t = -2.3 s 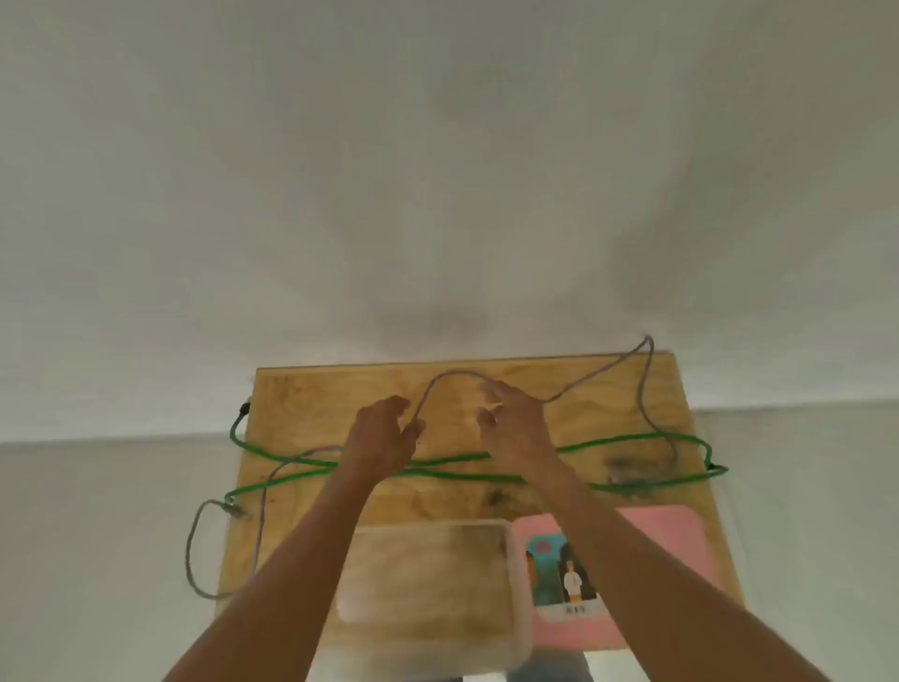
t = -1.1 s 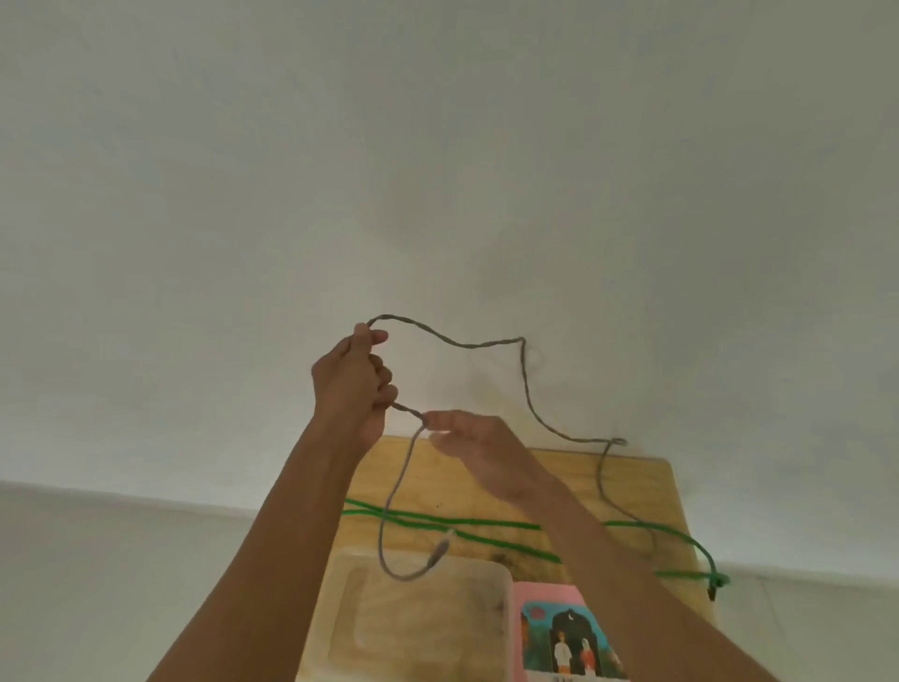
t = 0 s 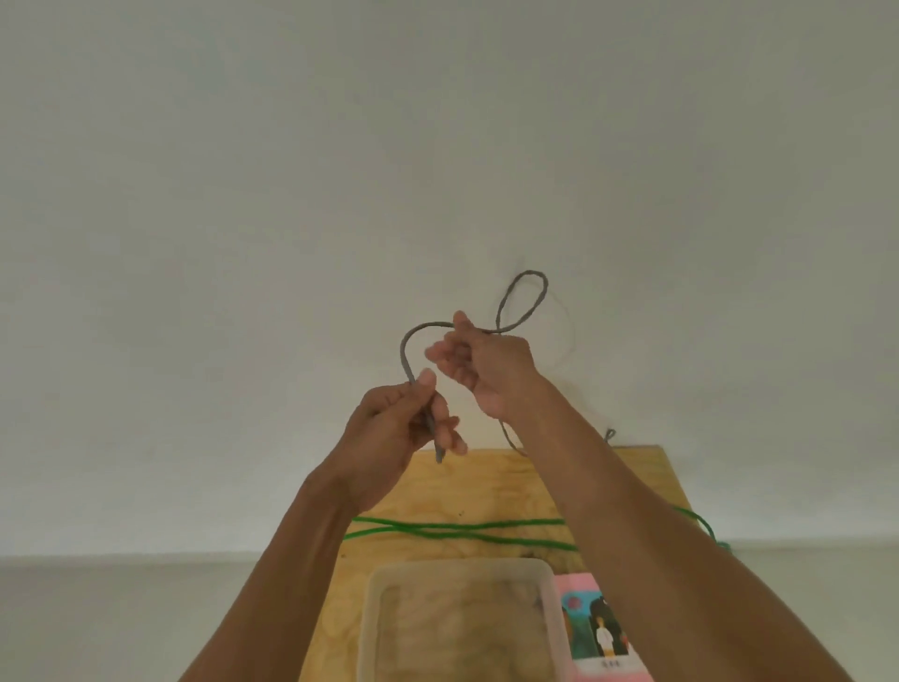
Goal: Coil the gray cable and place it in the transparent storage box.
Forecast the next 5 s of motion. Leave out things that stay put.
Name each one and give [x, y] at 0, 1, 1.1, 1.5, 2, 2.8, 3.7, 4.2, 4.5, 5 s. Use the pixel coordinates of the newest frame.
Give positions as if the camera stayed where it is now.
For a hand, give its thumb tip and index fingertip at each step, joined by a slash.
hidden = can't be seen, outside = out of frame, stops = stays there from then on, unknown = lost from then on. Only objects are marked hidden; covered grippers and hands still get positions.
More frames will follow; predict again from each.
gray cable: [494, 329] [485, 385] [495, 378] [435, 310] [502, 319] [443, 278] [461, 274] [493, 300] [496, 263] [452, 248]
left hand: [431, 370]/[451, 416] [477, 327]/[490, 385] [479, 326]/[506, 359] [443, 257]/[470, 258] [464, 287]/[475, 339] [448, 233]/[468, 244] [468, 225]/[488, 250] [492, 243]/[533, 305] [509, 218]/[537, 237] [472, 257]/[480, 290]
right hand: [451, 316]/[442, 341] [457, 279]/[443, 278] [454, 280]/[440, 278] [428, 353]/[422, 383] [471, 326]/[470, 320] [462, 341]/[456, 356] [468, 333]/[467, 361] [509, 249]/[513, 236] [496, 290]/[489, 311] [499, 294]/[483, 289]

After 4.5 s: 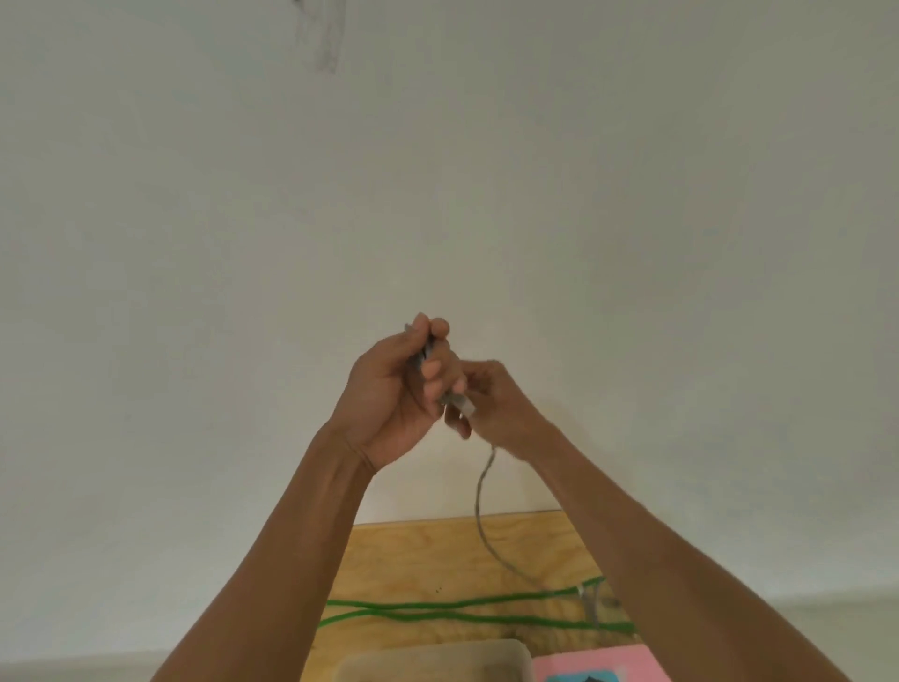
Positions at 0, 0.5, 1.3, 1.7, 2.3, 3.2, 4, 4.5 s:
gray cable: [423, 354] [388, 340] [389, 347] [409, 388] [415, 350] [417, 364] [406, 397] [417, 398]
left hand: [428, 317]/[448, 334] [411, 345]/[420, 374] [402, 309]/[415, 333] [402, 331]/[444, 394] [404, 298]/[443, 322] [397, 312]/[454, 338] [406, 325]/[443, 413] [399, 317]/[417, 406]
right hand: [432, 374]/[423, 396] [430, 381]/[415, 377] [409, 407]/[403, 415] [428, 334]/[432, 321] [427, 400]/[419, 420] [430, 394]/[433, 429] [419, 399]/[421, 392] [412, 391]/[408, 385]

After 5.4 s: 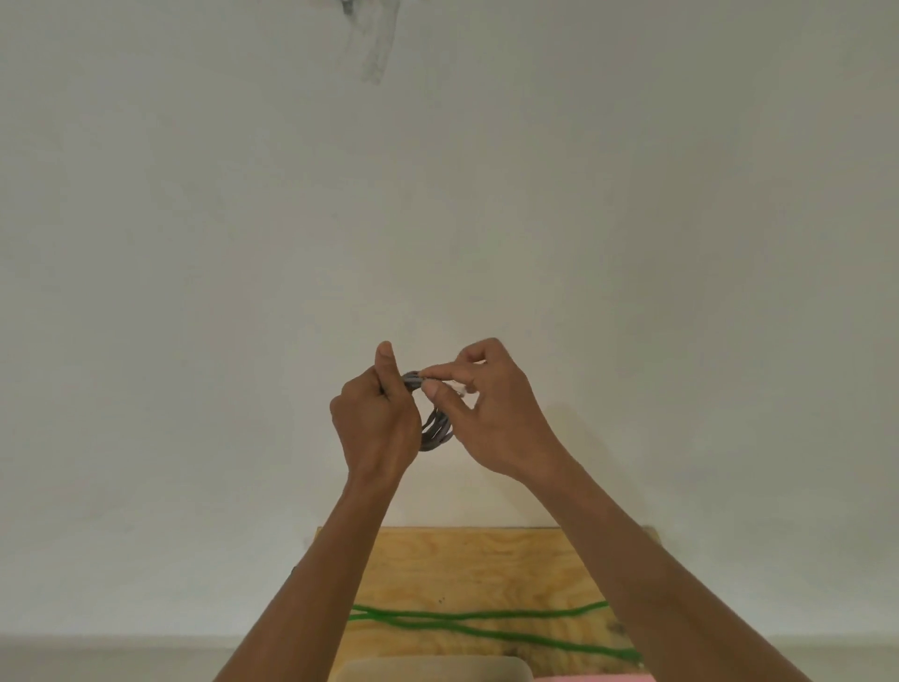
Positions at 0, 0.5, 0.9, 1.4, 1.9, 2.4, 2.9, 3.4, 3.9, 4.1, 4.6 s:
gray cable: [431, 419] [419, 391] [415, 380] [410, 386] [412, 382] [436, 394] [437, 405] [419, 417] [400, 469] [395, 502] outside
left hand: [376, 342]/[400, 405] [367, 336]/[390, 391] [373, 338]/[387, 398] [367, 350]/[397, 399] [372, 351]/[399, 403] [393, 350]/[409, 401] [394, 365]/[411, 414] [370, 378]/[399, 424] [337, 420]/[388, 446] [318, 447]/[361, 469] [344, 623]/[358, 615]
right hand: [430, 381]/[420, 369] [416, 388]/[429, 389] [415, 387]/[422, 384] [423, 404]/[416, 395] [426, 389]/[428, 374] [434, 390]/[439, 370] [436, 397]/[443, 374] [423, 407]/[422, 390] [405, 453]/[408, 436] [401, 486]/[405, 471] [402, 669]/[408, 658]

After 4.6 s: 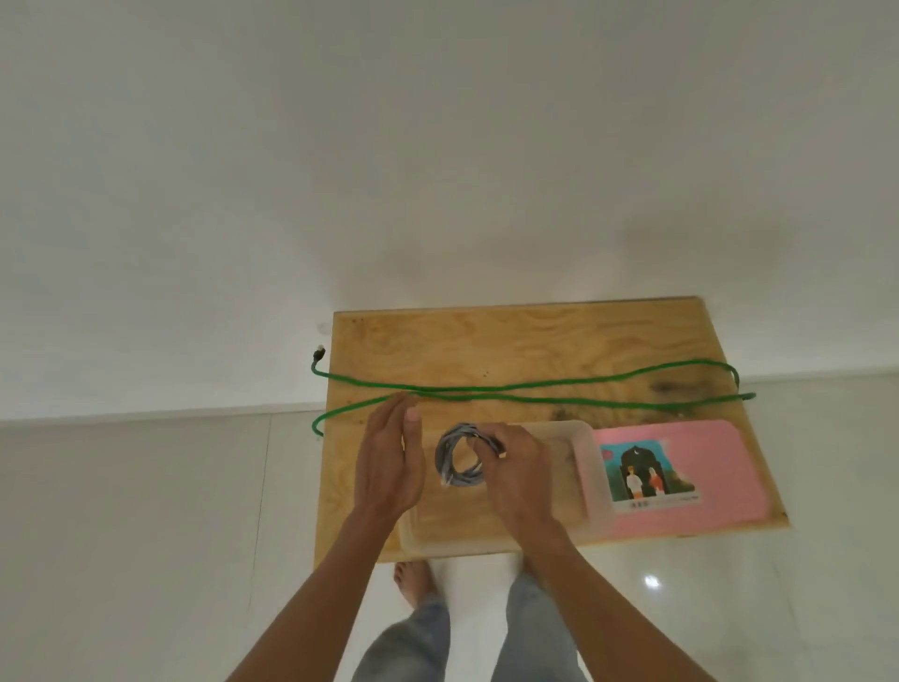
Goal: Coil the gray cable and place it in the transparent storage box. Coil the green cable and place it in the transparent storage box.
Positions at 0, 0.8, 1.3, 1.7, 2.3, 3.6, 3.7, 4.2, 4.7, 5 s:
gray cable: [462, 454] [442, 459] [438, 467] [438, 467] [438, 467] [438, 467] [438, 467] [438, 467] [438, 467] hidden
green cable: [520, 385] [520, 385] [520, 385] [520, 385] [522, 392] [493, 134] [511, 97] [620, 84] [668, 229] [635, 62]
left hand: [410, 409]/[415, 397] [417, 436]/[417, 414] [421, 434]/[415, 412] [421, 393]/[407, 366] [491, 368]/[487, 364] [424, 144]/[449, 173] [431, 86]/[468, 120] [539, 94]/[561, 178] [651, 115]/[643, 191] [874, 16]/[872, 73]
right hand: [472, 440]/[475, 431] [445, 455]/[446, 443] [459, 449]/[465, 433] [472, 392]/[480, 371] [606, 377]/[579, 362] [570, 202]/[565, 177] [553, 220]/[587, 142] [586, 101]/[566, 132] outside/[724, 50] [690, 66]/[687, 4]

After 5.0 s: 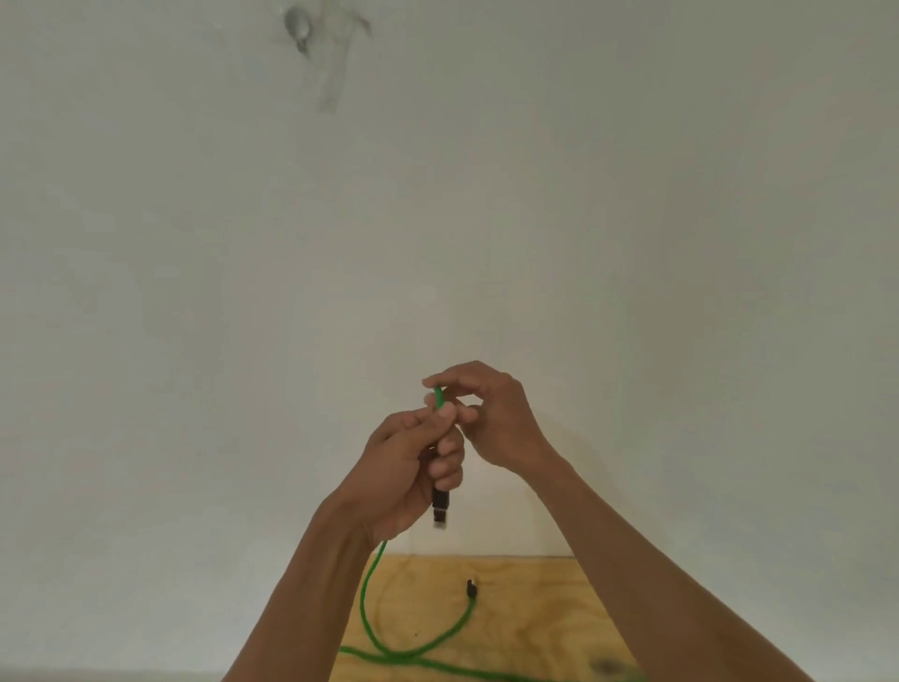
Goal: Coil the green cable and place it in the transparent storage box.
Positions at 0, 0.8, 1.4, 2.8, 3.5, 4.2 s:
green cable: [440, 399] [430, 394] [468, 384] [448, 379] [467, 352] [450, 397]
left hand: [457, 409]/[482, 426] [424, 313]/[449, 315] [459, 363]/[465, 416] [458, 341]/[473, 393] [463, 302]/[484, 322] [467, 364]/[478, 408]
right hand: [448, 408]/[433, 385] [428, 411]/[418, 418] [457, 395]/[470, 380] [464, 362]/[468, 351] [470, 400]/[458, 415] [465, 382]/[474, 369]

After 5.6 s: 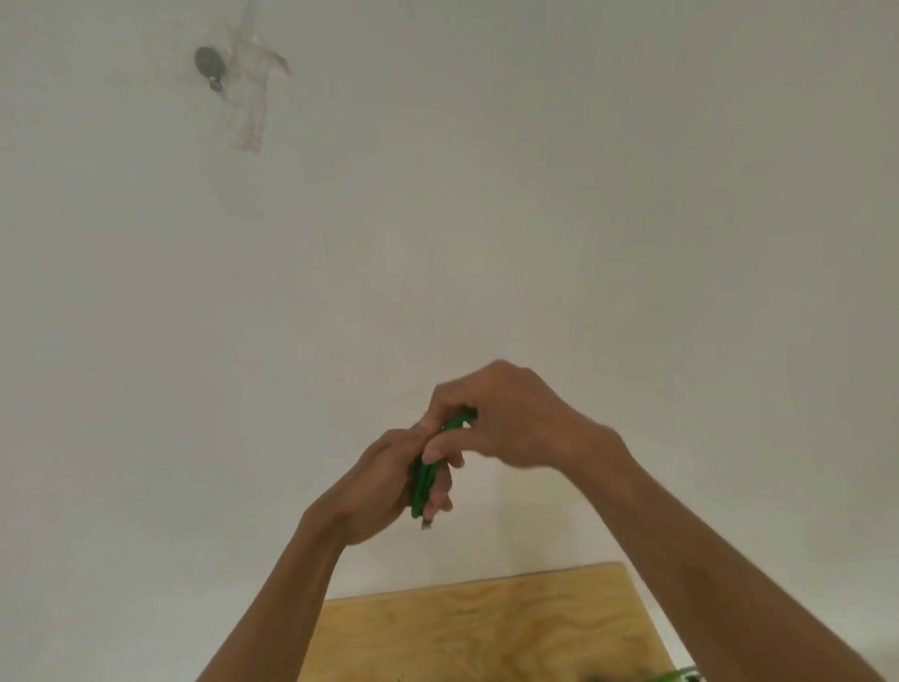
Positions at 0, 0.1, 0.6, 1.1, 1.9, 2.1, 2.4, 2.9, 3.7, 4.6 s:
green cable: [424, 475] [429, 458] [445, 451] [437, 434] [432, 439] [434, 442] [431, 451] [417, 465] [357, 570] outside
left hand: [437, 420]/[452, 471] [427, 400]/[458, 466] [432, 371]/[450, 447] [403, 374]/[428, 427] [427, 395]/[435, 425] [441, 406]/[445, 415] [435, 425]/[438, 430] [420, 435]/[425, 435] [324, 520]/[359, 537] outside
right hand: [421, 449]/[429, 436] [427, 424]/[443, 409] [440, 391]/[446, 406] [439, 387]/[433, 394] [426, 429]/[431, 413] [432, 422]/[445, 411] [426, 444]/[431, 425] [427, 449]/[429, 429] [371, 557]/[371, 532] outside

